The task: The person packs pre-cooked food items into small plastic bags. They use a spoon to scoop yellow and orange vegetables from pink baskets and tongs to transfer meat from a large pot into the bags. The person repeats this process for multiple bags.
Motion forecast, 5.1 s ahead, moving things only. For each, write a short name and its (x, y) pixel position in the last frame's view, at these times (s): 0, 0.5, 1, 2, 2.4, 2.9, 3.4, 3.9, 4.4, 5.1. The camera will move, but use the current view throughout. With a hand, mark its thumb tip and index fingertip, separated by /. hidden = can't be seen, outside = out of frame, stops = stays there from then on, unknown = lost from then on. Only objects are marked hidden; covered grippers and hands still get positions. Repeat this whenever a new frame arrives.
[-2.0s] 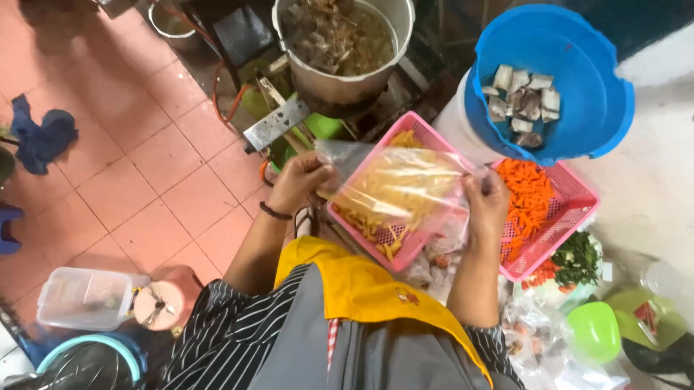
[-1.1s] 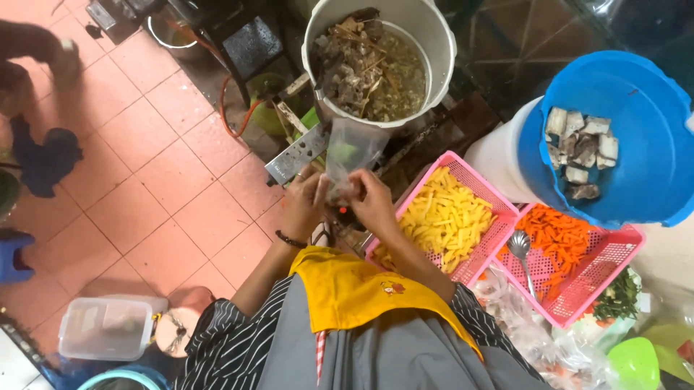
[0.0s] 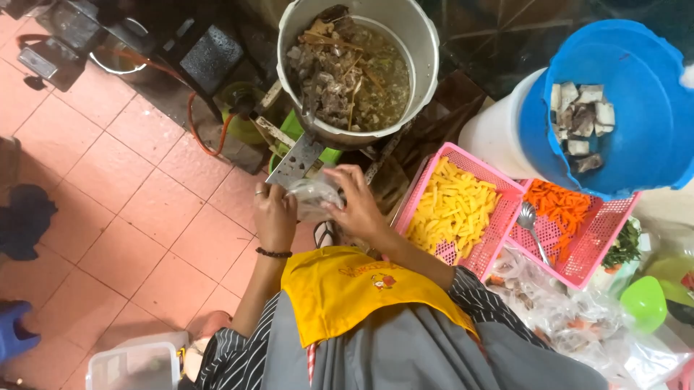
small clear plastic bag: (314, 195) (339, 209) (343, 194) (349, 168) (345, 180) (342, 182) (351, 187) (383, 196) (373, 185) (424, 222)
metal spoon: (530, 223) (530, 223) (526, 214) (499, 197) (523, 198) (401, 230) (425, 241) (453, 240) (462, 245) (468, 234)
scoop of yellow vegetable strips: hidden hidden hidden hidden hidden hidden (407, 226) (431, 224) (440, 231) (420, 229)
left hand: (290, 196)/(284, 199) (328, 210)/(336, 207) (319, 193)/(330, 188) (330, 195)/(332, 160) (330, 201)/(329, 173) (338, 212)/(325, 183) (330, 207)/(334, 186) (359, 205)/(378, 185) (352, 200)/(363, 174) (405, 232)/(417, 201)
right hand: (321, 202)/(324, 168) (338, 218)/(341, 201) (531, 234)/(550, 236) (515, 219)/(519, 220) (537, 226)/(536, 220) (405, 247)/(404, 239) (436, 258)/(434, 251) (464, 265)/(460, 255) (475, 270)/(472, 263) (486, 261)/(479, 260)

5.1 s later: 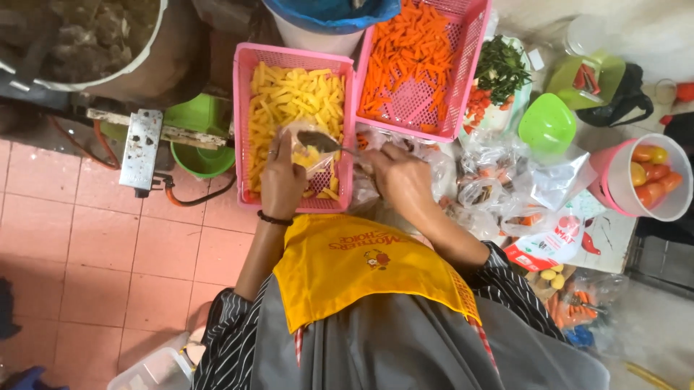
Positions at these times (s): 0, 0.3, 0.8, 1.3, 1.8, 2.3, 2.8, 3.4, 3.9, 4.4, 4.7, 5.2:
small clear plastic bag: (307, 149) (319, 158) (323, 149) (324, 149) (321, 150) (326, 157) (324, 154) (314, 160) (293, 169) (309, 173) (320, 171) (327, 167)
metal spoon: (327, 144) (429, 105) (403, 81) (407, 94) (408, 106) (389, 112) (408, 108) (367, 113) (408, 122) (514, 123) (495, 127) (499, 127)
scoop of orange carrot strips: hidden hidden (387, 70) (390, 85) (313, 155) (319, 161) (315, 158) (311, 163) (291, 172) (308, 176) (318, 174) (323, 169)
left hand: (294, 170)/(287, 132) (299, 174)/(298, 136) (306, 165)/(304, 132) (305, 163)/(307, 130) (304, 167)/(301, 128) (317, 170)/(312, 138) (318, 172)/(311, 134) (302, 181)/(299, 139) (279, 192)/(277, 146) (289, 192)/(291, 147) (298, 190)/(303, 144) (310, 185)/(311, 141)
right hand: (373, 158)/(368, 160) (449, 119)/(445, 118) (408, 103)/(408, 97) (427, 124)/(425, 117) (435, 122)/(427, 119) (415, 126)/(411, 119) (435, 128)/(432, 120) (411, 152)/(403, 145) (417, 153)/(415, 143) (508, 154)/(504, 147) (492, 150)/(490, 146) (498, 161)/(496, 153)

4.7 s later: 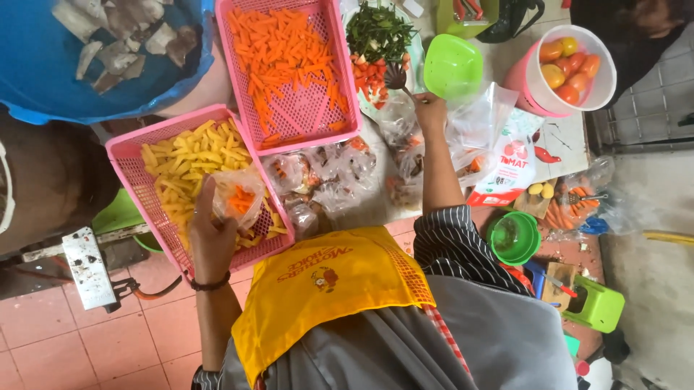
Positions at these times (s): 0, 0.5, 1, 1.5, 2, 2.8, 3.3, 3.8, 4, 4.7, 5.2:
small clear plastic bag: (239, 197) (242, 191) (244, 180) (168, 229) (39, 332) (19, 362) (1, 355) outside outside (20, 327) (39, 346)
metal spoon: (399, 80) (396, 82) (241, 161) (273, 119) (84, 242) (84, 242) (84, 242) (84, 242) (84, 242) (84, 242) hidden
scoop of orange carrot strips: (241, 200) (243, 194) (241, 184) (162, 235) (38, 339) (22, 366) (10, 363) (5, 340) outside (14, 321) (28, 343)
brown chunk of meat: hidden hidden hidden hidden hidden hidden outside outside outside (23, 331) (38, 350)
left hand: (225, 224)/(208, 181) (234, 215)/(215, 174) (245, 206)/(224, 162) (169, 260)/(131, 221) (63, 357)/outside (39, 386)/outside (23, 382)/outside (7, 363)/outside outside (41, 342)/outside (54, 364)/outside
right hand: (419, 99)/(415, 96) (423, 109)/(418, 102) (334, 165)/(318, 160) (329, 129)/(333, 115) outside (4, 182)/outside (11, 157)/(5, 151) (31, 200)/(19, 197) (46, 240)/(31, 237) (14, 297)/(3, 289) (10, 131)/(22, 122)

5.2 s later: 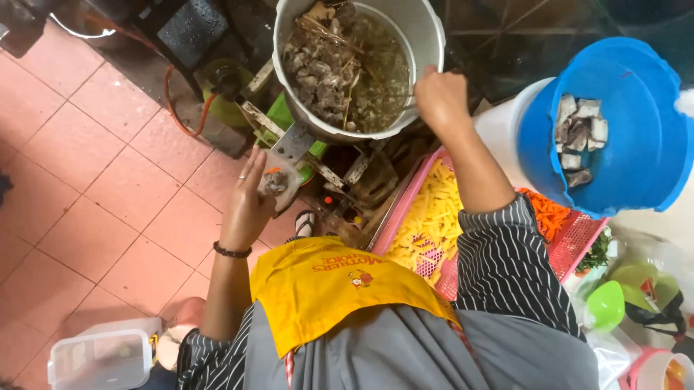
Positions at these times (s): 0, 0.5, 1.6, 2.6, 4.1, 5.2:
small clear plastic bag: (279, 182) (270, 192) (268, 190) (268, 189) (260, 188) (259, 192)
metal tongs: (393, 100) (403, 82) (411, 102) (410, 99) (470, 89) (401, 101)
scoop of orange carrot strips: (273, 171) (262, 186) (263, 198) (266, 197) (257, 197) (256, 202)
brown chunk of meat: (275, 183) (268, 193) (268, 184) (272, 182) (262, 184) (260, 187)
left hand: (265, 199)/(266, 156) (256, 217)/(253, 169) (256, 218)/(252, 169) (252, 218)/(249, 169) (251, 217)/(245, 168) (248, 222)/(242, 173)
right hand: (426, 87)/(432, 89) (436, 77)/(441, 80) (441, 108)/(441, 100) (442, 98)/(443, 101) (504, 123)/(511, 104) (427, 112)/(429, 110)

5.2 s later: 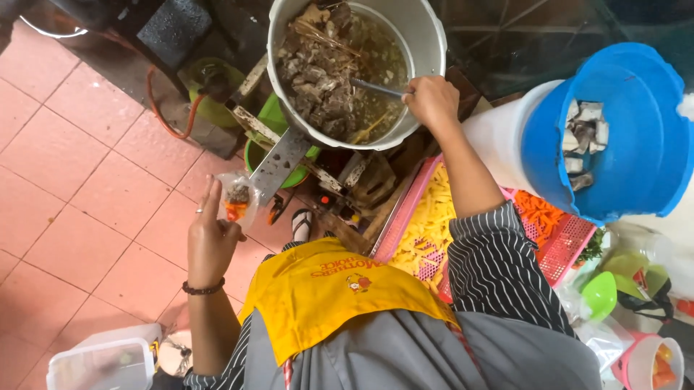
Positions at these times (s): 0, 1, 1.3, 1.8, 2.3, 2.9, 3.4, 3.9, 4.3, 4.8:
small clear plastic bag: (237, 199) (247, 202) (235, 208) (212, 205) (213, 206) (220, 206) (224, 205) stops
metal tongs: (382, 89) (448, 117) (354, 88) (361, 88) (359, 100) (343, 138) (360, 119) (346, 120) (336, 142) (356, 112)
scoop of orange carrot strips: (235, 210) (243, 213) (232, 218) (211, 215) (212, 217) (220, 216) (224, 213) stops
brown chunk of meat: (239, 194) (248, 197) (236, 201) (213, 198) (214, 202) (224, 199) (229, 196) stops
left hand: (229, 232)/(217, 181) (235, 235)/(225, 182) (226, 242)/(213, 189) (205, 241)/(188, 187) (206, 240)/(190, 188) (209, 240)/(197, 187) (213, 238)/(201, 185) stops
right hand: (408, 99)/(411, 97) (464, 146)/(477, 133) (379, 107)/(382, 99) (390, 105)/(393, 93) (389, 112)/(391, 107) (373, 146)/(376, 138) (392, 133)/(395, 130) (383, 134)/(386, 131) (361, 148)/(368, 146) (385, 130)/(389, 123)

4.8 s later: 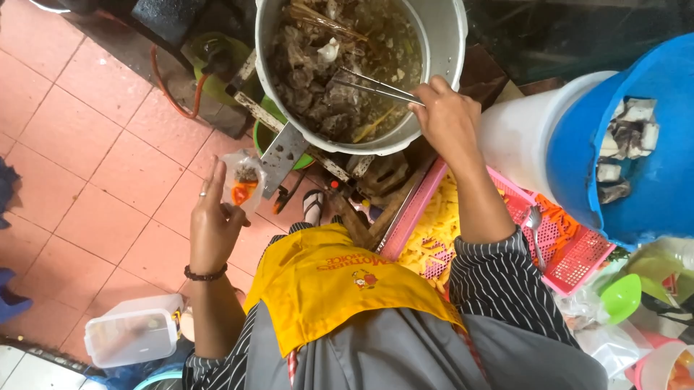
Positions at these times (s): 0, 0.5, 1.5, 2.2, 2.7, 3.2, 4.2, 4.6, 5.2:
small clear plastic bag: (244, 181) (247, 180) (268, 187) (253, 185) (249, 190) (244, 182) (231, 188) (234, 181) (225, 188)
metal tongs: (380, 87) (350, 94) (397, 134) (370, 78) (377, 122) (394, 115) (356, 132) (306, 174) (298, 60)
scoop of orange carrot strips: (243, 191) (245, 191) (262, 196) (248, 196) (242, 199) (237, 186) (222, 193) hidden hidden
brown chunk of meat: (247, 173) (250, 174) (270, 180) (254, 180) (246, 183) (242, 173) hidden hidden hidden
brown chunk of meat: hidden hidden hidden hidden hidden (345, 117) (297, 124) (230, 182) (222, 188)
left hand: (231, 215)/(221, 161) (233, 214)/(224, 159) (253, 216)/(252, 164) (241, 218)/(233, 165) (237, 220)/(232, 167) (231, 215)/(222, 164) (219, 219)/(210, 167) (221, 216)/(211, 162) (213, 225)/(202, 167)
right hand: (411, 106)/(415, 99) (379, 102)/(385, 98) (429, 149)/(432, 136) (410, 105)/(414, 90) (405, 128)/(411, 124) (426, 128)/(430, 117) (393, 148)/(393, 136) (349, 190)/(346, 170) (287, 93)/(301, 78)

